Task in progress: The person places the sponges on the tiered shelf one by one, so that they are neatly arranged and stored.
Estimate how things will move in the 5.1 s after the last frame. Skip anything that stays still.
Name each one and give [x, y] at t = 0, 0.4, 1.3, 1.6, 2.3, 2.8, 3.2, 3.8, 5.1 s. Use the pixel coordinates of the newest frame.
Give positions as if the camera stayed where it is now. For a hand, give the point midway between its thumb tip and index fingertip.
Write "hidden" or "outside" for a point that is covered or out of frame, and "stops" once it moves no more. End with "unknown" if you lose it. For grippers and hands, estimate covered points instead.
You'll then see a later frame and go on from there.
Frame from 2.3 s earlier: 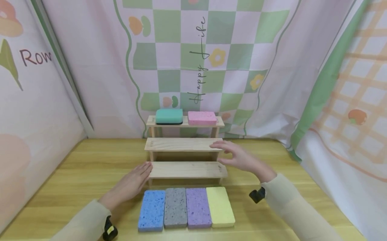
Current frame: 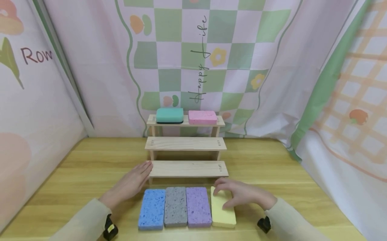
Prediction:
yellow sponge: [223, 207] [225, 208] [226, 209] [226, 209] [226, 209] [226, 210] [226, 208] [227, 198] [197, 156]
right hand: [226, 202] [230, 202] [229, 206] [230, 207] [235, 205] [236, 204] [236, 205] [236, 194] [206, 158]

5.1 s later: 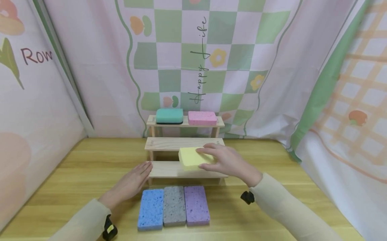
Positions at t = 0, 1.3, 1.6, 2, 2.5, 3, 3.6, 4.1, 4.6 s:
yellow sponge: [197, 157] [176, 139] [172, 138] [171, 139] stops
right hand: [206, 159] [184, 140] [181, 140] [179, 140] [178, 139] [178, 140] [177, 140] [178, 138] [185, 138]

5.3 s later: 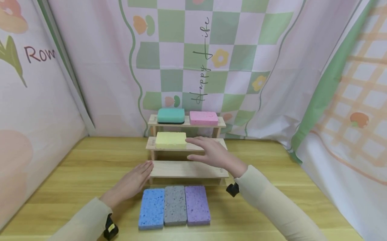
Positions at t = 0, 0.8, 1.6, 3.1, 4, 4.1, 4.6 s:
purple sponge: [197, 205] [197, 205] [197, 205] [200, 205] [204, 209] [205, 209] [210, 207]
right hand: [194, 148] [202, 172] [205, 205] [209, 209] [214, 206] [215, 206] [222, 204]

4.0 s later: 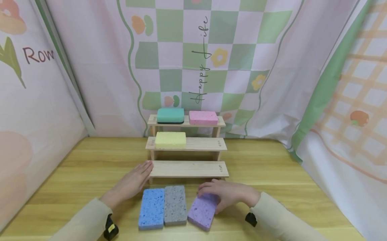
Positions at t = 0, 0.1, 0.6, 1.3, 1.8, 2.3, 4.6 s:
purple sponge: [204, 208] [205, 208] [210, 207] [214, 188] [214, 163] [212, 144] [206, 140]
right hand: [214, 206] [215, 206] [222, 204] [226, 187] [225, 163] [222, 145] [215, 141]

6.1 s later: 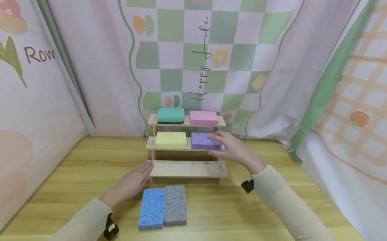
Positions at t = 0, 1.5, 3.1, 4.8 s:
gray sponge: [175, 204] [175, 204] [176, 204] [183, 215]
right hand: [216, 145] [192, 175] [182, 206] [195, 214]

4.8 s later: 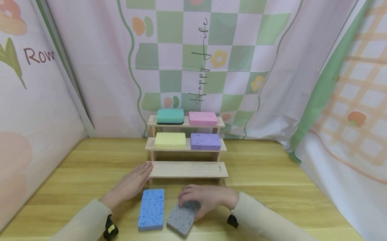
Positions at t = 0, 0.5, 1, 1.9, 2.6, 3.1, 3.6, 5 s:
gray sponge: [183, 216] [186, 215] [188, 208] [180, 182] [174, 167] [171, 165] stops
right hand: [195, 214] [199, 213] [200, 207] [191, 182] [183, 170] [179, 167] [177, 168] [176, 171]

